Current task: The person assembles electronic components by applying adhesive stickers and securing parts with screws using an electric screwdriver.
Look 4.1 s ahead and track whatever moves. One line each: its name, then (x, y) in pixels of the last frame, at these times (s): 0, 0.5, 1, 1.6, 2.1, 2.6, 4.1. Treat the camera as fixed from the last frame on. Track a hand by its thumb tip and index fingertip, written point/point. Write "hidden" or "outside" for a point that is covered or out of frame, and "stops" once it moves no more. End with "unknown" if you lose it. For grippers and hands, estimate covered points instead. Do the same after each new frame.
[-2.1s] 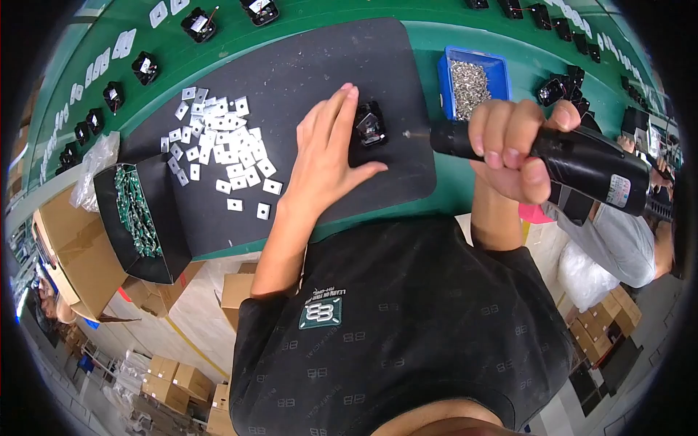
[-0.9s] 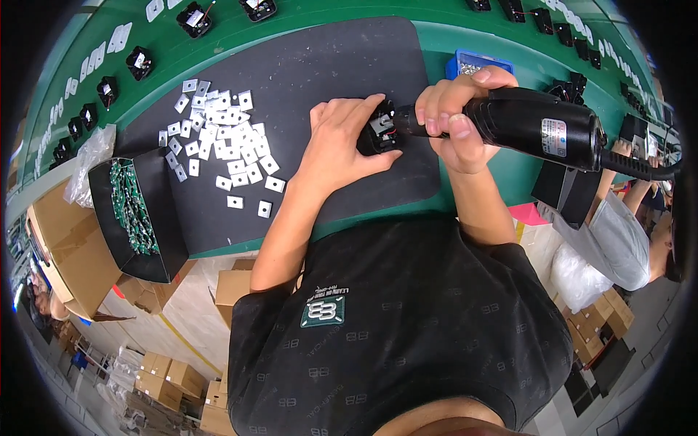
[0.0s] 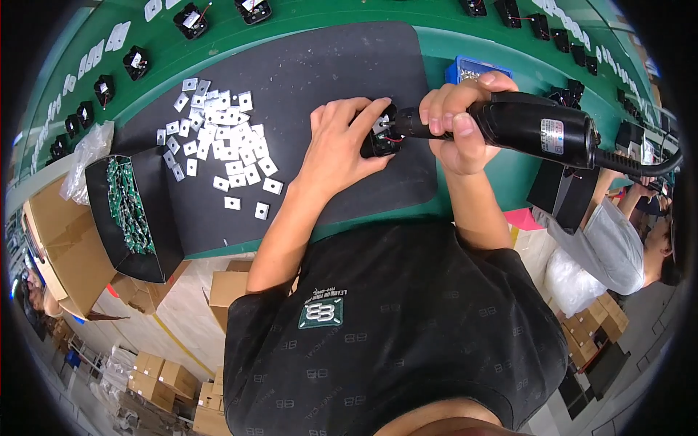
black electric screwdriver: (504, 123) (507, 128) (496, 129) (561, 167) (536, 176) (585, 141) (585, 146)
black plastic housing: (383, 132) (384, 131) (383, 129) (346, 15) (329, 6) outside outside
black plastic housing: (473, 5) (473, 5) (473, 5) (473, 5) outside (413, 88) (378, 114)
left hand: (384, 153)/(388, 103) (387, 153)/(390, 102) (386, 153)/(388, 101) (348, 38)/outside (370, 2)/outside (367, 119)/(378, 77) (282, 199)/(275, 184)
right hand: (452, 116)/(486, 75) (456, 119)/(491, 80) (428, 123)/(464, 103) (528, 159)/(557, 118) (499, 163)/(534, 134) (564, 117)/(582, 101) (587, 135)/(604, 114)

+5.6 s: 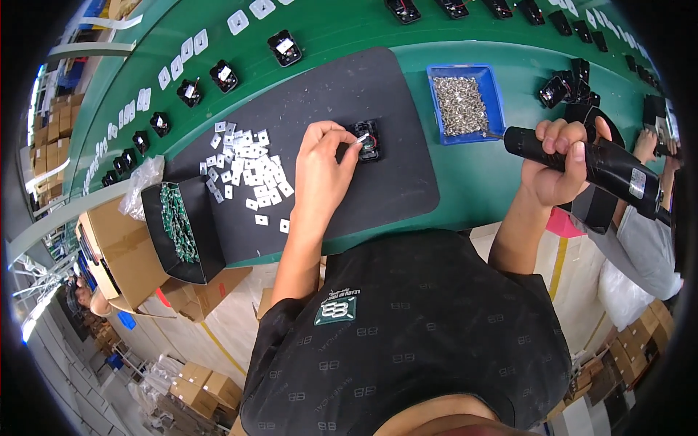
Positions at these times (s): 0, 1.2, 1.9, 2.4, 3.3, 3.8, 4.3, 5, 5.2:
black electric screwdriver: (589, 162) (563, 180) (571, 182) (562, 181) (543, 172) (474, 106) (463, 106) (451, 108) (495, 98)
left hand: (355, 146)/(349, 140) (430, 180)/(429, 163) (422, 166)/(423, 156) (427, 176)/(418, 169) (411, 181)/(397, 159) (384, 162)/(371, 113) (387, 159)/(375, 110) (389, 157)/(377, 112) (384, 152)/(372, 109)
right hand: (580, 151)/(599, 114) (575, 199)/(596, 130) (580, 195)/(600, 129) (564, 193)/(584, 118) (534, 196)/(561, 122) (432, 105)/(456, 62) (418, 111)/(439, 63) (398, 114)/(422, 84) (470, 93)/(491, 33)

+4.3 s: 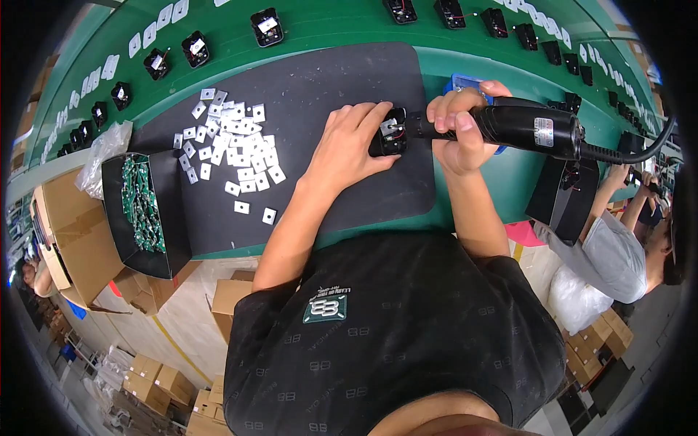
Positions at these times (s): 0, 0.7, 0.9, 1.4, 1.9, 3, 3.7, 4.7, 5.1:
black electric screwdriver: (502, 124) (488, 122) (531, 125) (480, 90) (533, 126) (558, 172) (552, 177) (565, 194) (572, 217)
black plastic housing: (390, 132) (392, 131) (394, 129) (332, 22) (312, 20) stops
black plastic housing: (400, 10) (400, 10) (400, 10) (400, 10) (385, 10) (378, 128) stops
small white square plate: (389, 128) (391, 126) (392, 123) (355, 70) (311, 18) stops
small white square plate: hidden hidden hidden hidden hidden (252, 161) (357, 128) (375, 122) (375, 122)
left hand: (389, 156)/(390, 105) (392, 154)/(390, 107) (387, 149)/(387, 103) (341, 29)/outside (388, 26)/outside (263, 163)/(254, 153) (345, 138)/(343, 129) (355, 134)/(358, 110) (439, 185)/(434, 170)
right hand: (458, 118)/(486, 79) (433, 115)/(464, 94) (515, 116)/(539, 69) (430, 87)/(459, 50) (490, 104)/(526, 68) (544, 162)/(572, 124) (540, 170)/(565, 127) (555, 188)/(583, 140) (574, 241)/(613, 183)

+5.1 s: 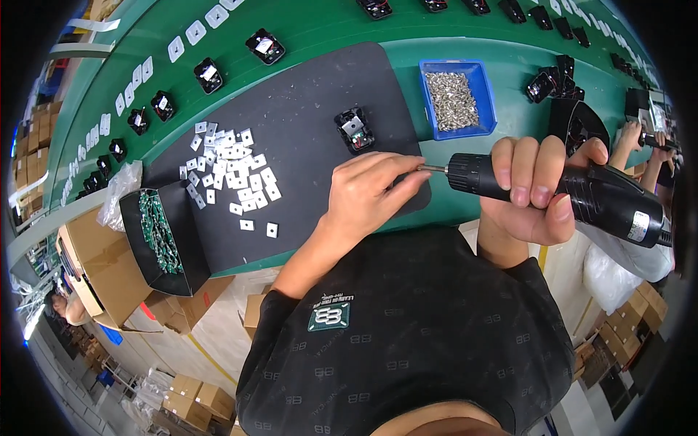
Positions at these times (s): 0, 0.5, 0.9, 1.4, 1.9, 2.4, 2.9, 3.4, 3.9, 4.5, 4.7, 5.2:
black electric screwdriver: (562, 189) (562, 187) (516, 142) (454, 115) (442, 115) (547, 150) (527, 157) (568, 146) (543, 89) (560, 124) (563, 129) (575, 154)
black plastic housing: (354, 130) (354, 130) (354, 130) (361, 133) (356, 131) (334, 63) (321, 44) (305, 24) stops
black plastic housing: (374, 7) (374, 7) (374, 7) (374, 7) (374, 7) (374, 7) (358, 7) (371, 130) (364, 136) stops
small white square plate: (352, 126) (352, 126) (352, 126) (359, 127) (352, 126) (332, 57) (323, 39) (312, 16) stops
small white square plate: hidden hidden hidden hidden hidden hidden hidden hidden hidden (269, 223) (277, 223) (353, 128)
left hand: (423, 177)/(414, 163) (421, 178)/(417, 164) (369, 158)/(341, 104) (374, 154)/(359, 107) (372, 152)/(357, 105) (343, 84)/(319, 42) (352, 31)/outside (361, 157)/(368, 101) (274, 221)/(260, 223) (274, 228)/(266, 224) (281, 226)/(274, 226) (350, 136)/(344, 130)
right hand: (568, 216)/(607, 138) (568, 212)/(604, 136) (487, 140)/(523, 84) (394, 115)/(424, 74) (372, 120)/(402, 94) (496, 133)/(547, 82) (490, 142)/(515, 124) (544, 130)/(568, 99) (518, 72)/(549, 58) (567, 112)/(558, 110) (570, 118)/(571, 108) (573, 147)/(602, 119)

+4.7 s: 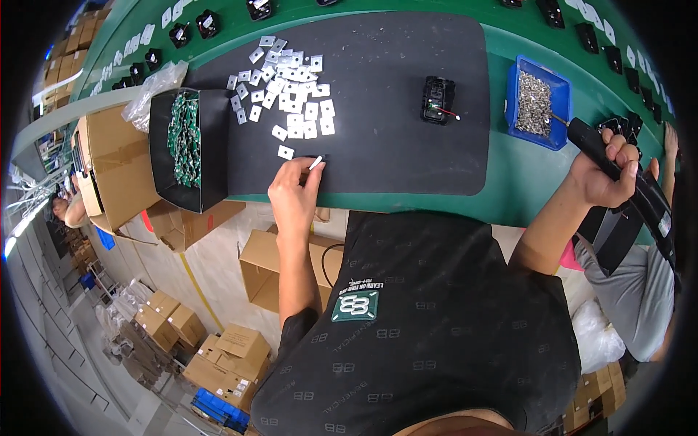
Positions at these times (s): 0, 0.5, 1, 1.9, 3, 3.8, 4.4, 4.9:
black electric screwdriver: (624, 177) (629, 203) (624, 208) (621, 211) (624, 241) (624, 226) (566, 121) (555, 117)
small white square plate: (316, 162) (434, 90) (435, 94) (439, 101) (455, 99) (455, 99) (447, 99) (448, 98)
left hand: (319, 167)/(311, 164) (426, 97)/(422, 89) (431, 95)/(427, 81) (436, 102)/(436, 82) (495, 160)/(513, 153) (458, 153)/(463, 78) (447, 128)/(449, 79) (450, 127)/(449, 82)
right hand: (633, 169)/(636, 161) (630, 196)/(658, 184) (619, 200)/(650, 182) (612, 204)/(648, 175) (625, 286)/(669, 252) (620, 251)/(662, 209) (515, 94)/(553, 71) (500, 89)/(536, 72)

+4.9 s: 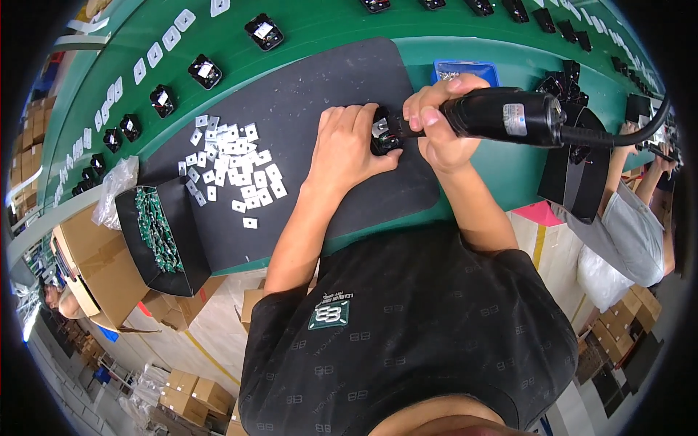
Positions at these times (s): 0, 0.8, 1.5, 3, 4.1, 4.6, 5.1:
black electric screwdriver: (482, 117) (571, 158) (564, 107) (577, 135) (581, 146) (579, 133) (584, 136)
black plastic housing: (383, 132) (339, 42) (311, 15) stops
black plastic housing: (375, 4) (375, 4) (390, 38) (370, 126) stops
small white square plate: (380, 128) (339, 35) outside stops
small white square plate: hidden hidden hidden (305, 178) (365, 121) (367, 121) (372, 120)
left hand: (390, 151)/(377, 109) (345, 62)/(320, 19) (388, 61)/(382, 12) (311, 186)/(300, 174) (363, 130)/(357, 120) (366, 128)/(359, 99) (455, 128)/(458, 113)
right hand: (422, 110)/(452, 79) (546, 144)/(576, 107) (533, 82)/(557, 69) (573, 124)/(591, 93) (569, 138)/(590, 103) (564, 118)/(583, 91) (563, 116)/(584, 93)

